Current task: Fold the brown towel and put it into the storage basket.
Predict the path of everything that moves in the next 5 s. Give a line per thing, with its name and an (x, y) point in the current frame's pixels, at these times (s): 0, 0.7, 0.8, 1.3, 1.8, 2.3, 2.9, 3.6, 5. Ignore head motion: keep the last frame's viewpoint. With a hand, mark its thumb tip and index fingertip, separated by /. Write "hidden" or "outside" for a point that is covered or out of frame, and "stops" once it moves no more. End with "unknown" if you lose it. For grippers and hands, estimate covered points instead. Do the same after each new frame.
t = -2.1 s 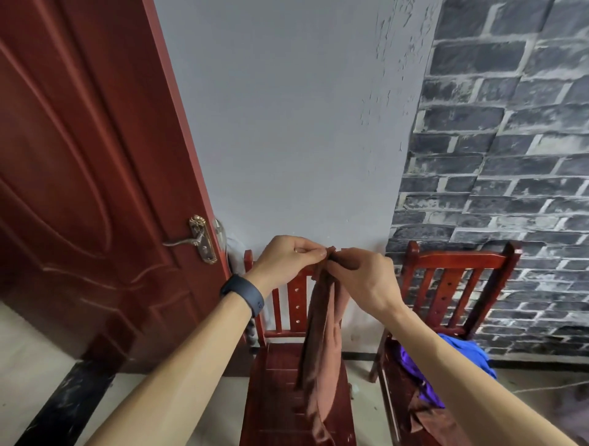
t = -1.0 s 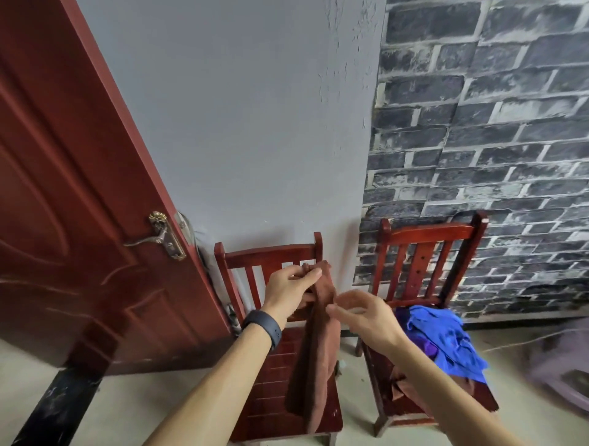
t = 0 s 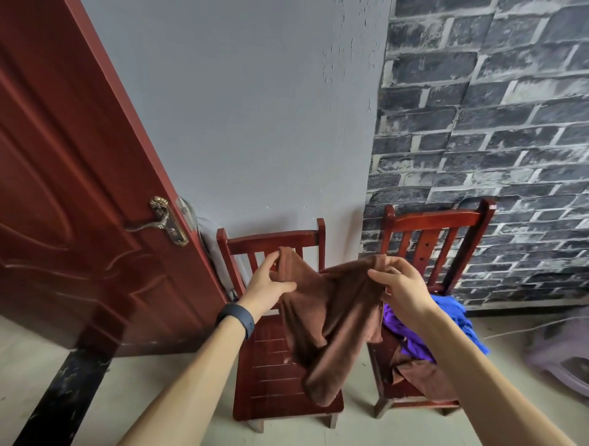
brown towel: (329, 317) (316, 324) (313, 323) (299, 344) (290, 353) (285, 341) (283, 387) (284, 351) (287, 354)
left hand: (297, 283)/(280, 251) (247, 289)/(250, 299) (239, 290)/(246, 298) (242, 327)/(251, 297) (229, 322)/(232, 322) (218, 329)/(222, 321) (211, 372)/(212, 372) (236, 326)/(235, 332) (254, 400)/(246, 404)
right hand: (367, 275)/(375, 266) (376, 292)/(385, 293) (377, 293)/(379, 291) (376, 301)/(373, 294) (361, 319)/(361, 305) (362, 312)/(356, 304) (359, 373)/(360, 372) (330, 321)/(332, 323) (334, 390)/(336, 394)

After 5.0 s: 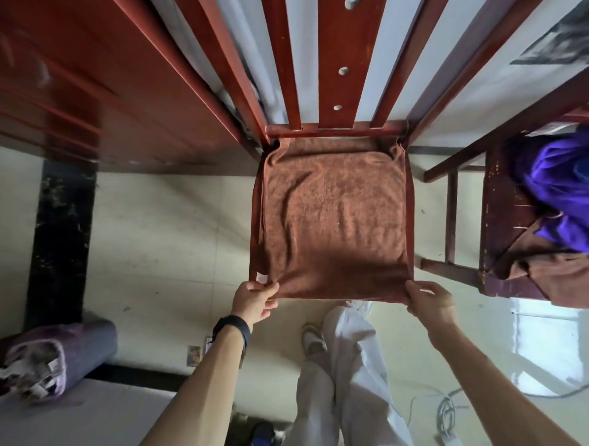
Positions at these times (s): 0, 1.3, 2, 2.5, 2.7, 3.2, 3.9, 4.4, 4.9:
brown towel: (335, 221) (332, 197) (339, 220) (356, 418) (342, 423) (311, 435) (354, 318) (363, 154) (335, 265)
left hand: (279, 284)/(268, 288) (270, 239)/(257, 239) (249, 238)/(241, 242) (181, 373)/(198, 335) (152, 373)/(148, 356) (47, 384)/(22, 387) (161, 271)/(159, 259) (196, 179)/(201, 165) (245, 338)/(250, 328)
right hand: (408, 283)/(410, 288) (395, 246)/(404, 249) (435, 247)/(443, 255) (586, 416)/(588, 350) outside outside outside (560, 190)/(556, 191) (442, 344)/(439, 344)

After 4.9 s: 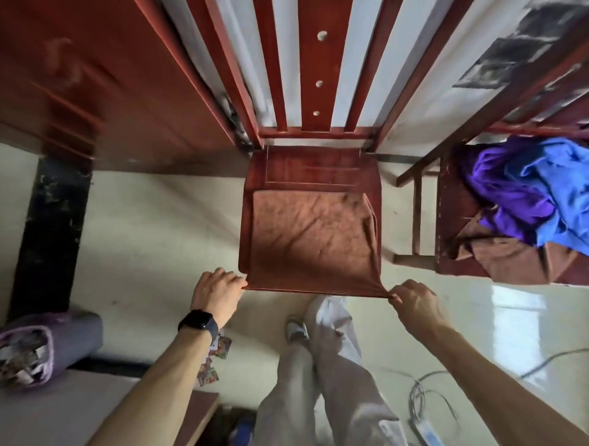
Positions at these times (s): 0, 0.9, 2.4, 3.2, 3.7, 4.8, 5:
brown towel: (313, 242) (314, 231) (321, 221) (318, 222) (318, 230) (317, 222) (317, 220)
left hand: (235, 304)/(239, 295) (259, 226)/(259, 221) (346, 217)/(355, 195) (345, 217)/(355, 195) (264, 233)/(265, 221) (258, 197)/(258, 193) (261, 190)/(262, 188)
right hand: (400, 307)/(397, 306) (371, 240)/(368, 238) (375, 208)/(370, 194) (384, 193)/(384, 198) (370, 233)/(372, 225) (380, 199)/(383, 203) (378, 189)/(380, 194)

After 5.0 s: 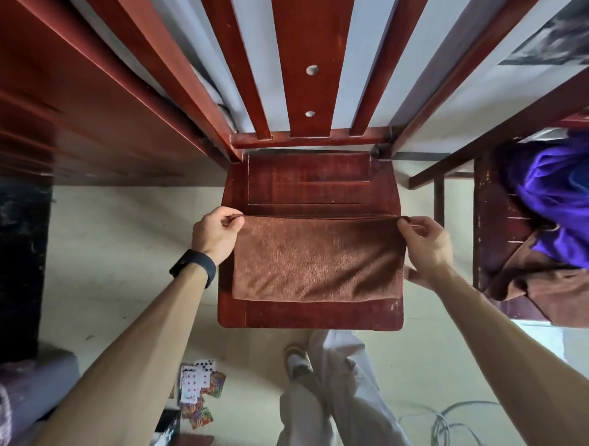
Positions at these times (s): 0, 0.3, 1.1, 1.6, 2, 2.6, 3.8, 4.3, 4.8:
brown towel: (318, 258) (318, 257) (315, 256) (322, 255) (333, 240) (322, 241) (321, 275) (320, 267) (319, 267)
left hand: (241, 219)/(242, 216) (238, 219)/(240, 216) (303, 260)/(289, 229) (294, 233)/(277, 204) (325, 216)/(321, 186) (307, 320)/(304, 327) (283, 244)/(277, 260) (285, 229)/(275, 236) (313, 271)/(306, 236)
right hand: (401, 214)/(402, 219) (396, 215)/(397, 217) (326, 260)/(336, 230) (347, 274)/(369, 241) (347, 306)/(362, 287) (374, 302)/(381, 305) (362, 240)/(363, 245) (355, 227)/(365, 231) (330, 268)/(335, 240)

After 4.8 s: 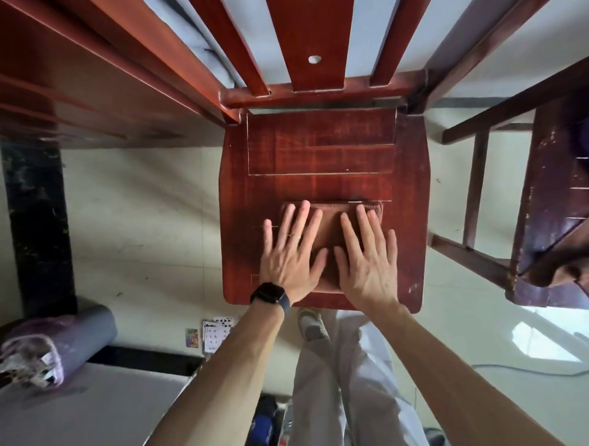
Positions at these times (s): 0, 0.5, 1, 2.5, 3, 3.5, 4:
left hand: (322, 251)/(314, 212) (302, 237)/(287, 208) (295, 236)/(287, 233) unknown
right hand: (341, 248)/(348, 217) (365, 241)/(381, 213) (366, 239)/(378, 231) unknown

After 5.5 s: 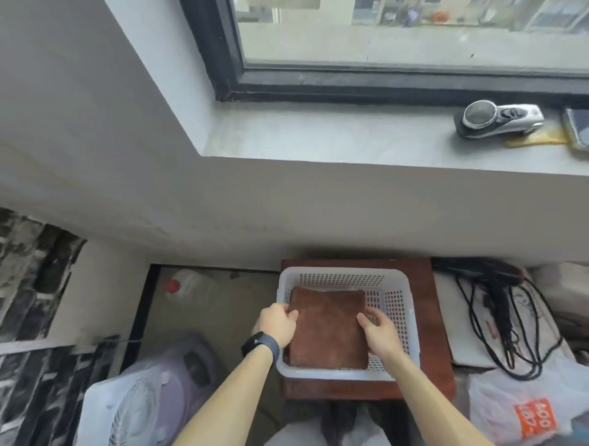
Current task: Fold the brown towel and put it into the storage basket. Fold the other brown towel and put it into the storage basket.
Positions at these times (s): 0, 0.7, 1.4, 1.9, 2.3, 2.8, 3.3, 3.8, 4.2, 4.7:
left hand: (297, 309)/(288, 306) (306, 335)/(306, 291) (299, 353)/(294, 335) outside unknown
right hand: (359, 314)/(362, 308) (351, 338)/(347, 301) (348, 350)/(335, 336) outside unknown

